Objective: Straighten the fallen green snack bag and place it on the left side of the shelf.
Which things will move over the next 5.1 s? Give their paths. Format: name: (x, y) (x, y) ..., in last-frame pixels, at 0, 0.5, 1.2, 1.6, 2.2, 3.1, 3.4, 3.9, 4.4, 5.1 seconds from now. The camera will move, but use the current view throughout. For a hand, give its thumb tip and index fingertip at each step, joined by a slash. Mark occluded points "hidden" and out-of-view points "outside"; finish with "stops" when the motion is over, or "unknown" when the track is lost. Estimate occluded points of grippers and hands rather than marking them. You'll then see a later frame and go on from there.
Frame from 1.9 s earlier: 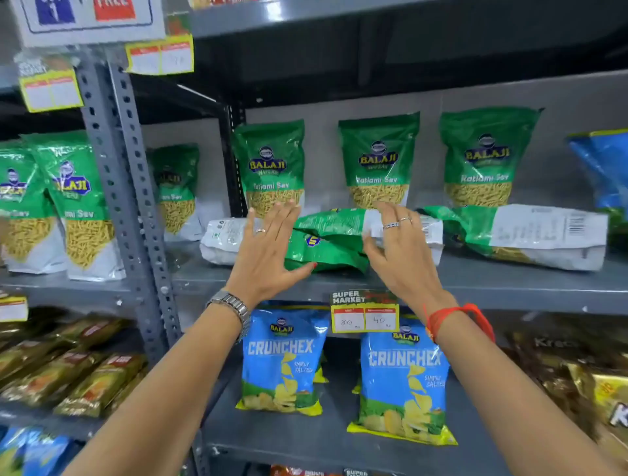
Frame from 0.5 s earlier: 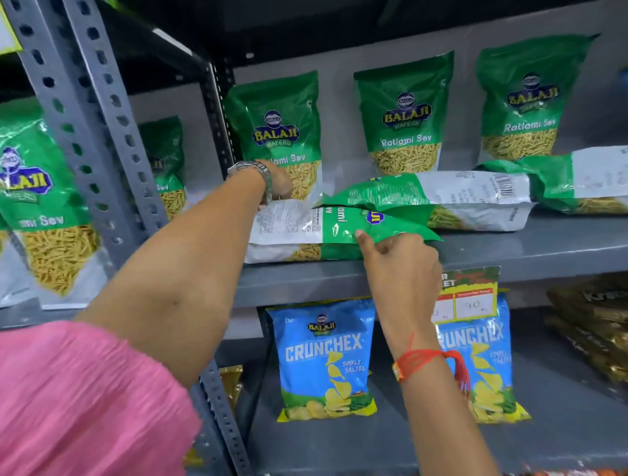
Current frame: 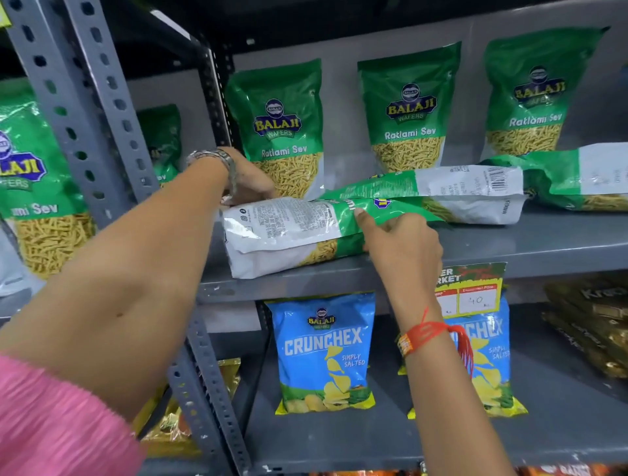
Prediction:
green Balaji Ratlami Sev bag: (322, 234) (301, 240) (300, 174) (310, 148) (318, 147) (290, 146) (291, 142) (291, 143) (290, 139) (288, 139)
right hand: (360, 203)/(372, 240) (352, 198)/(363, 204) (334, 136)/(338, 128) (349, 130)/(353, 112) (355, 178)/(344, 161) (326, 155)/(340, 150) (319, 159)/(329, 151) (316, 155)/(322, 153) (312, 159)/(322, 154) (404, 135)/(399, 138)

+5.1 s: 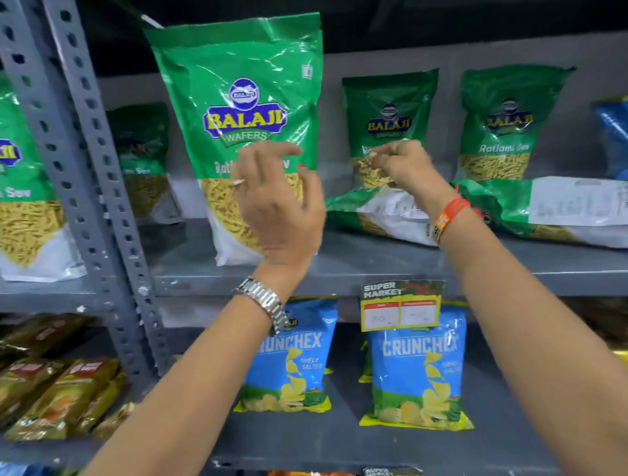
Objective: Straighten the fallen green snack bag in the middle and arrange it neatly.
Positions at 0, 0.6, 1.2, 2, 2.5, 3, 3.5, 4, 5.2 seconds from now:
green Balaji Ratlami Sev bag: (386, 214) (392, 213) (392, 202) (401, 143) (398, 140) (420, 145) (411, 145) (397, 147) (408, 142)
left hand: (296, 165)/(289, 148) (372, 199)/(363, 205) (357, 197)/(355, 189) (353, 152)/(354, 150) (364, 164)/(362, 151) (404, 127)/(406, 147) (387, 153)/(381, 151) (352, 145)/(347, 154) (375, 163)/(342, 167)
right hand: (368, 153)/(365, 155) (422, 187)/(426, 193) (419, 182)/(422, 187) (451, 169)/(447, 164) (439, 173)/(440, 150) (432, 185)/(432, 159) (425, 161)/(436, 152) (422, 160)/(423, 158) (444, 157)/(448, 155)

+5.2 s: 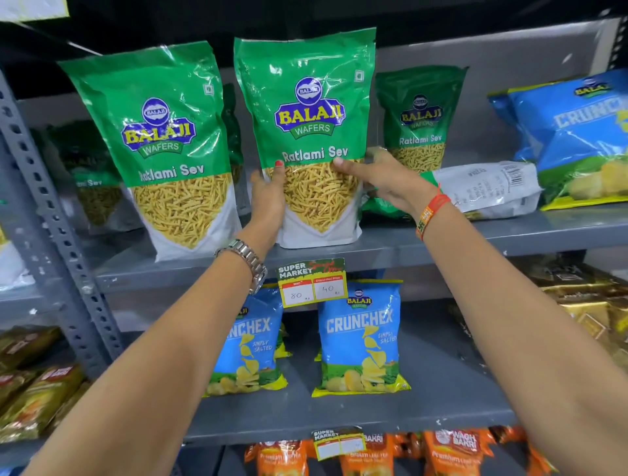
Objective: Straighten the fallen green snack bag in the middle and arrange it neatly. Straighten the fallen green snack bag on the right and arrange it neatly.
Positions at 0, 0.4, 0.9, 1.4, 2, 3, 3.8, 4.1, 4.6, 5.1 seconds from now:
green Balaji Ratlami Sev bag: (456, 191) (456, 191) (463, 191) (448, 191) (454, 142) (455, 133) (453, 133) (449, 131) (443, 132) (437, 131)
left hand: (280, 163)/(261, 168) (381, 179)/(390, 170) (429, 190)/(399, 219) (420, 203)/(421, 212) (411, 140)/(409, 131) (410, 131)/(393, 123) (496, 121)/(428, 126) (444, 132)/(419, 125) (418, 116)/(412, 129) (396, 113)/(388, 135)
right hand: (326, 155)/(348, 151) (421, 146)/(412, 143) unknown

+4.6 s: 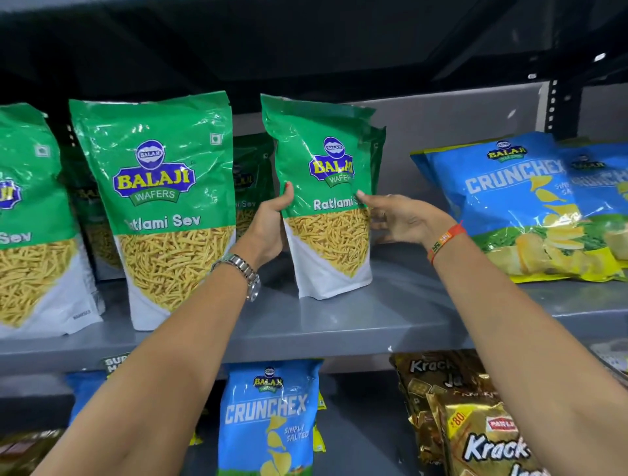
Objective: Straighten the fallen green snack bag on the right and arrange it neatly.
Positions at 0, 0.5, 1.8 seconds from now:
green Balaji Ratlami Sev bag: (325, 198) (328, 195) (346, 193)
left hand: (300, 180)/(309, 191) (284, 175)/(295, 194) (327, 205)/(295, 211)
right hand: (353, 198)/(356, 207) (340, 196)/(355, 201) (377, 190)/(381, 202)

